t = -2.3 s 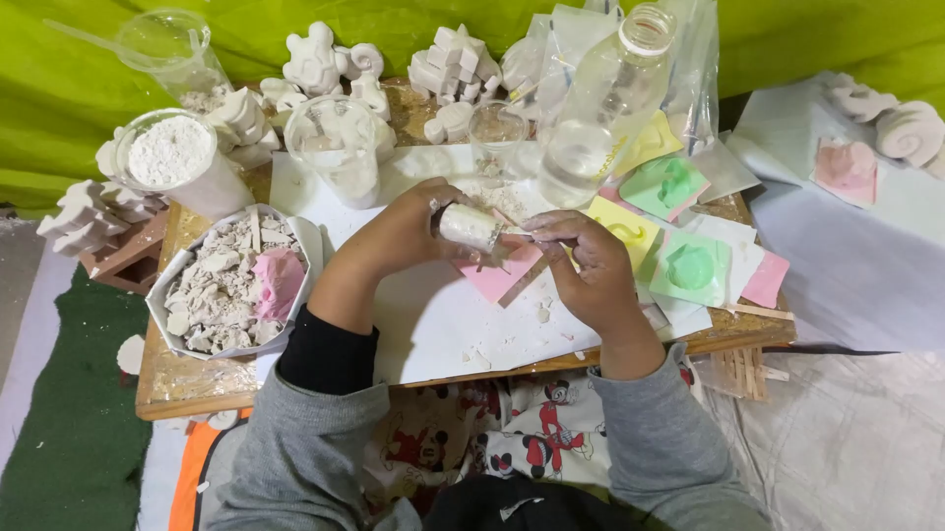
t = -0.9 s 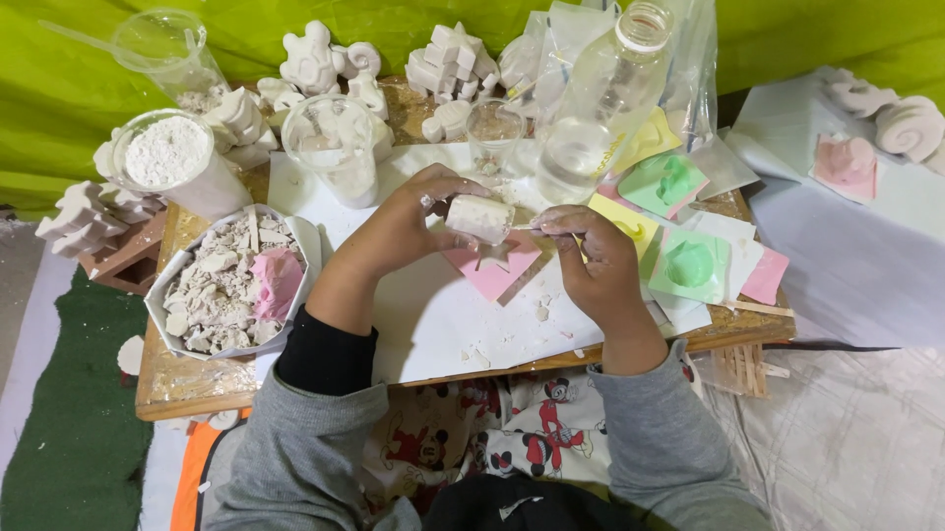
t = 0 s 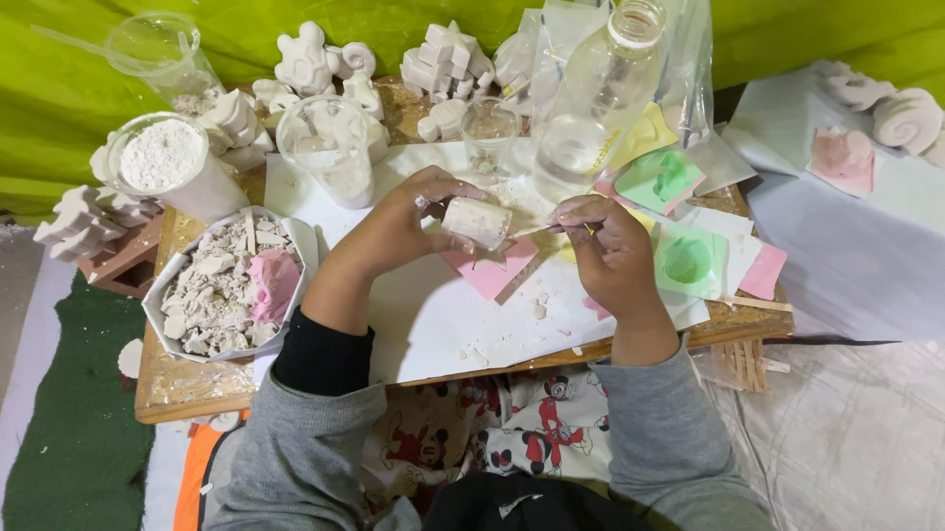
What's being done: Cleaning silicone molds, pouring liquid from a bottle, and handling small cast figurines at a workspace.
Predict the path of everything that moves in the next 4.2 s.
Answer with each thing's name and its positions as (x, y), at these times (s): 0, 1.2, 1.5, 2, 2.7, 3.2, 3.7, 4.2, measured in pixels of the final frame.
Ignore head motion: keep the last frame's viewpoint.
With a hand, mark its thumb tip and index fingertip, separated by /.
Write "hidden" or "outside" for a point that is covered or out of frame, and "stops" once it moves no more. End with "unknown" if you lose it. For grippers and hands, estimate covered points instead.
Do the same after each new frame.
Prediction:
small clear cup of plaster: (477, 223) (477, 217) (479, 217) (471, 205) (468, 200) (466, 196) (467, 210) (473, 217)
thin stirring stick: (532, 230) (534, 226) (528, 228) (526, 236) (521, 235) (527, 229) (520, 211) (514, 211)
left hand: (467, 249)/(473, 194) (471, 242)/(475, 190) (475, 244)/(479, 190) (467, 232)/(468, 179) (466, 220)/(462, 167) (462, 215)/(459, 167) (469, 242)/(456, 197) (460, 238)/(459, 196)
right hand: (571, 221)/(567, 226) (572, 221)/(570, 225) (563, 223)/(561, 230) (578, 220)/(577, 224) (565, 221)/(560, 226) (577, 217)/(574, 223) (561, 220)/(554, 224) (549, 227)/(543, 227)

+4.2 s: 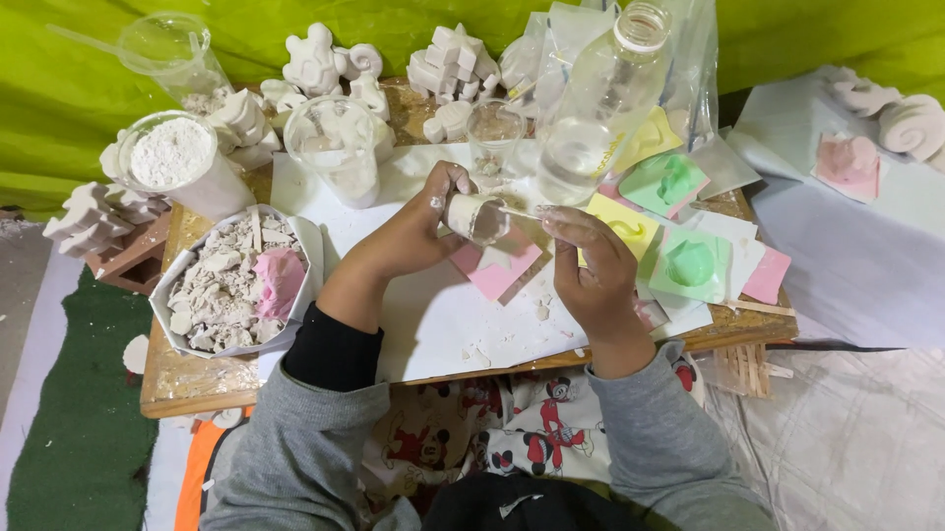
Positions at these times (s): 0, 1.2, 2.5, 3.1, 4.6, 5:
small clear cup of plaster: (477, 218) (480, 218) (445, 169) (447, 172) (477, 207) (472, 198)
thin stirring stick: (518, 212) (508, 229) (487, 153) (482, 157) (503, 197) (496, 188)
pink star silicone mold: (495, 260) (495, 260) (492, 252) (506, 246) (535, 237) (536, 235)
left hand: (464, 239)/(463, 197) (452, 227)/(484, 183) (460, 208)/(445, 160) (475, 206)/(456, 165) (482, 238)/(480, 199) (480, 233)/(473, 188)
right hand: (553, 229)/(547, 228) (544, 235)/(531, 241) (541, 234)/(536, 217) (551, 236)/(545, 226) (580, 216)/(575, 210) (601, 209)/(603, 203)

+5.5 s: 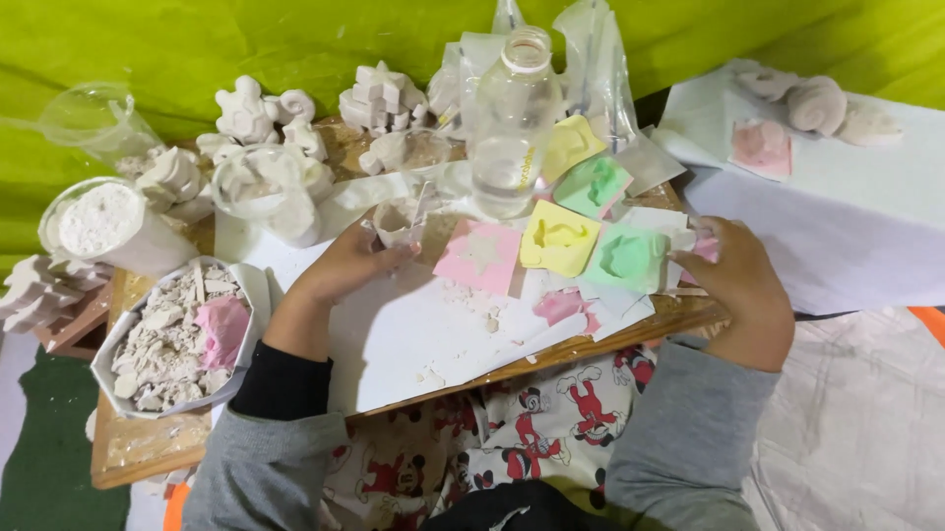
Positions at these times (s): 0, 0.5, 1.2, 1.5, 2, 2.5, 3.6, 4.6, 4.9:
small clear cup of plaster: (397, 226) (393, 227) (396, 223) (396, 218) (387, 221) (381, 214) (367, 205) stops
thin stirring stick: (419, 209) (414, 214) (419, 208) (417, 202) (407, 220) (401, 199) (388, 189) stops
white paper card: (678, 255) (679, 248) (583, 239) (534, 250) (535, 229) (502, 265) (502, 246) (509, 235) (499, 231)
left hand: (415, 245)/(415, 239) (406, 257)/(402, 224) (405, 252)/(398, 219) (408, 254)/(395, 211) (404, 258)/(399, 213) (399, 245)/(389, 208) (401, 237)/(385, 196) stops
right hand: (673, 256)/(694, 217) (683, 227)/(698, 224) (624, 250)/(622, 247) (579, 267)/(580, 262) (535, 282)/(554, 293) (542, 286)/(549, 294) (528, 279)/(545, 290) (530, 277)/(546, 290) (524, 269)/(539, 277)

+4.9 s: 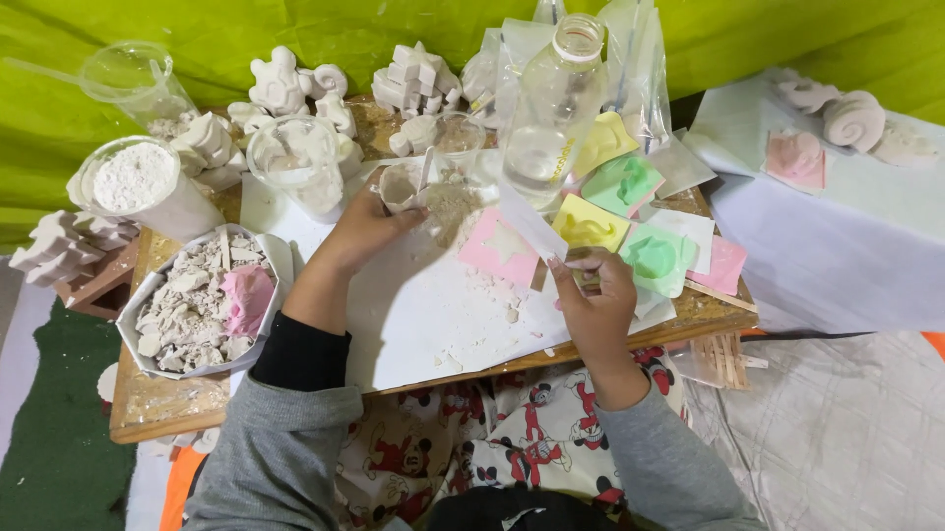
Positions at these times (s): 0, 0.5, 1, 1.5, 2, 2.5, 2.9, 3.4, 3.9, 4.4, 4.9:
white paper card: (533, 223) (533, 226) (517, 248) (526, 242) (516, 249) (524, 242) (539, 228) (534, 228) (536, 232) (549, 245) (495, 291)
right hand: (552, 263)/(567, 273) (556, 267)/(567, 279) (543, 282)/(562, 296) (548, 281)/(565, 293) (539, 283)/(562, 294) (548, 278)/(564, 289) (558, 272)/(575, 282) (557, 269)/(573, 276) (556, 271)/(569, 281) (566, 276)/(580, 277) (532, 307)/(537, 316)

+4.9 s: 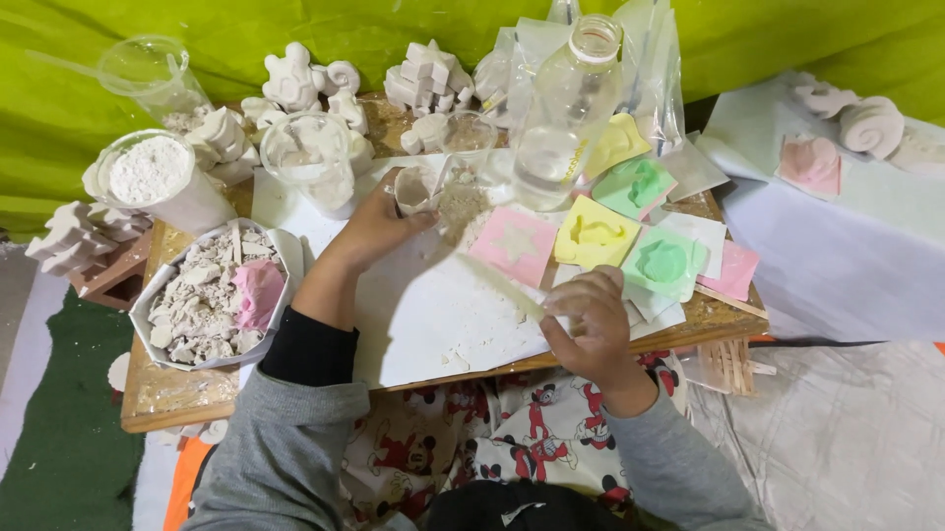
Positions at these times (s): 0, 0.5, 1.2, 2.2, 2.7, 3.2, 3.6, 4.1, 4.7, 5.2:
white paper card: (505, 289) (580, 225) (529, 260) (521, 298) (533, 275) (519, 267) (510, 286) (577, 235) (531, 288) (511, 301)
right hand: (541, 307)/(547, 315) (573, 283)/(587, 290) (547, 304)/(560, 315) (572, 294)/(583, 288) (571, 286)/(569, 287) (561, 291)/(565, 296) (564, 289)/(579, 265) (607, 266)/(621, 271) (570, 275)/(578, 289) (557, 297)/(570, 306)

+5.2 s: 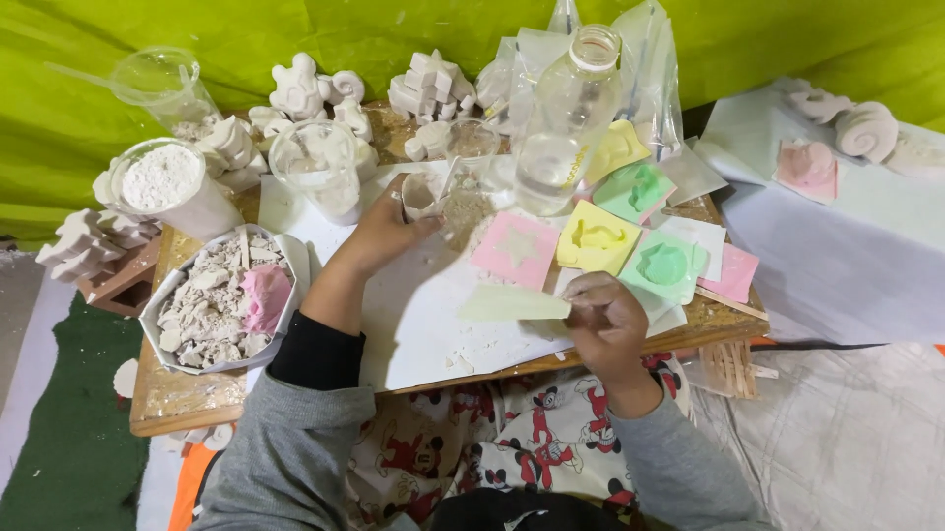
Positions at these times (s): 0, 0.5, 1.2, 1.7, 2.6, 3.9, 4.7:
white paper card: (515, 304) (536, 258) (556, 268) (526, 297) (524, 308) (554, 262) (537, 268)
right hand: (560, 300)/(573, 309) (562, 298)/(577, 308) (595, 280)/(607, 288) (575, 295)/(582, 305) (570, 292)/(579, 304) (591, 284)/(604, 299) (557, 298)/(572, 314)

